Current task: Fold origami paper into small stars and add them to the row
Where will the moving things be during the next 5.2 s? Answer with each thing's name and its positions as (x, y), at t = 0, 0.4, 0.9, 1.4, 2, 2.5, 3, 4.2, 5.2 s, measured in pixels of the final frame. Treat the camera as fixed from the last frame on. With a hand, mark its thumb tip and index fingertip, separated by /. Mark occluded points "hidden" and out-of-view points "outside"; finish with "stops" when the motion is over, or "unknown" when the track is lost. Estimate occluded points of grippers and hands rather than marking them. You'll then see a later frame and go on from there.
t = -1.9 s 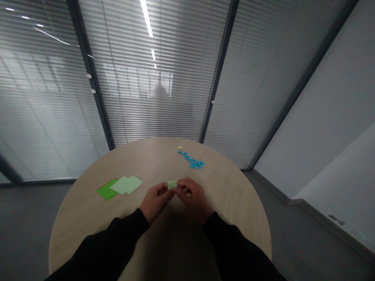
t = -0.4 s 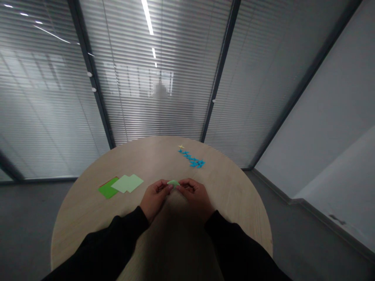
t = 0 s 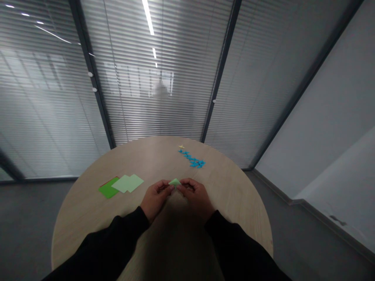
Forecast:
left hand: (175, 187)/(175, 186) (174, 187)/(175, 188) (175, 187)/(174, 190) (177, 188)/(176, 192) (177, 189)/(174, 195) (176, 186)/(174, 193) (175, 182)/(174, 188) (176, 184)/(175, 187) (177, 185)/(177, 190)

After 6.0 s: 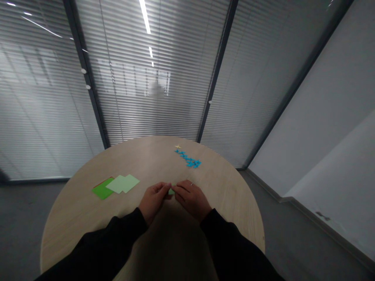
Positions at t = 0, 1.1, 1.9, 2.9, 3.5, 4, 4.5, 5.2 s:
light green folded origami paper: (171, 191) (174, 191) (175, 181) (175, 182) (176, 182) (175, 181) (173, 183) (172, 185)
left hand: (173, 184)/(173, 190) (173, 185)/(174, 190) (172, 186)/(172, 186) (173, 187)/(170, 189) (175, 185)/(173, 190) (173, 184)/(172, 187) (173, 185)/(171, 182) (172, 184)/(172, 183)
right hand: (175, 193)/(170, 190) (174, 188)/(179, 192) (176, 186)/(175, 186) (176, 184)/(180, 184) (177, 183)/(183, 182) (176, 185)/(177, 179) (175, 184)/(175, 180) (175, 186)/(173, 186)

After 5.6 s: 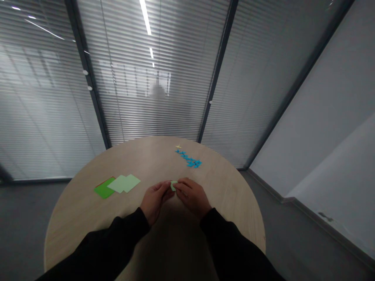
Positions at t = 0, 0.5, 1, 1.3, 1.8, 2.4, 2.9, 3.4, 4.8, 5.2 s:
right hand: (176, 189)/(172, 187) (176, 190)/(171, 188) (176, 185)/(177, 186) (174, 188)/(177, 190) (174, 189)/(177, 189) (172, 190)/(175, 190) (172, 189)/(175, 192) (177, 185)/(176, 183) (178, 183)/(181, 183) (178, 184)/(180, 184)

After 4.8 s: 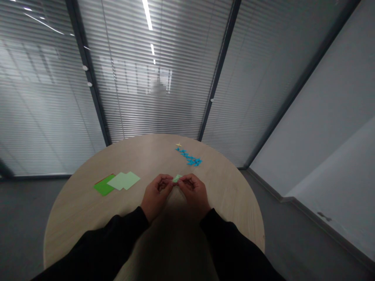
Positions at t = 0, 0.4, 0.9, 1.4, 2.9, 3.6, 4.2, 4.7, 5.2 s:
light green folded origami paper: (177, 179) (176, 180) (176, 179) (176, 179) (178, 181) (178, 183) (174, 185) stops
left hand: (174, 183)/(173, 180) (176, 184)/(174, 188) (175, 183)/(175, 184) (173, 181)/(175, 186) (175, 185)/(174, 190) (176, 186)/(174, 187) (173, 182)/(174, 181) stops
right hand: (178, 181)/(180, 181) (178, 182)/(180, 182) (178, 181)/(180, 180) (178, 181)/(179, 181) (178, 183)/(186, 183) (177, 186)/(176, 181) (176, 185)/(172, 185) (175, 189)/(170, 187) (175, 189)/(169, 187)

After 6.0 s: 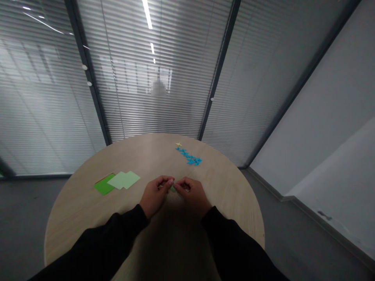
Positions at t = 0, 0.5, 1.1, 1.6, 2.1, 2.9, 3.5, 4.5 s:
light green folded origami paper: (173, 187) (170, 188) (173, 179) (176, 178) (174, 180) (173, 182) stops
right hand: (174, 185)/(175, 189) (171, 187)/(172, 191) (173, 185)/(176, 176) (175, 182)/(172, 182) (175, 184)/(173, 190) (176, 182)/(176, 184) stops

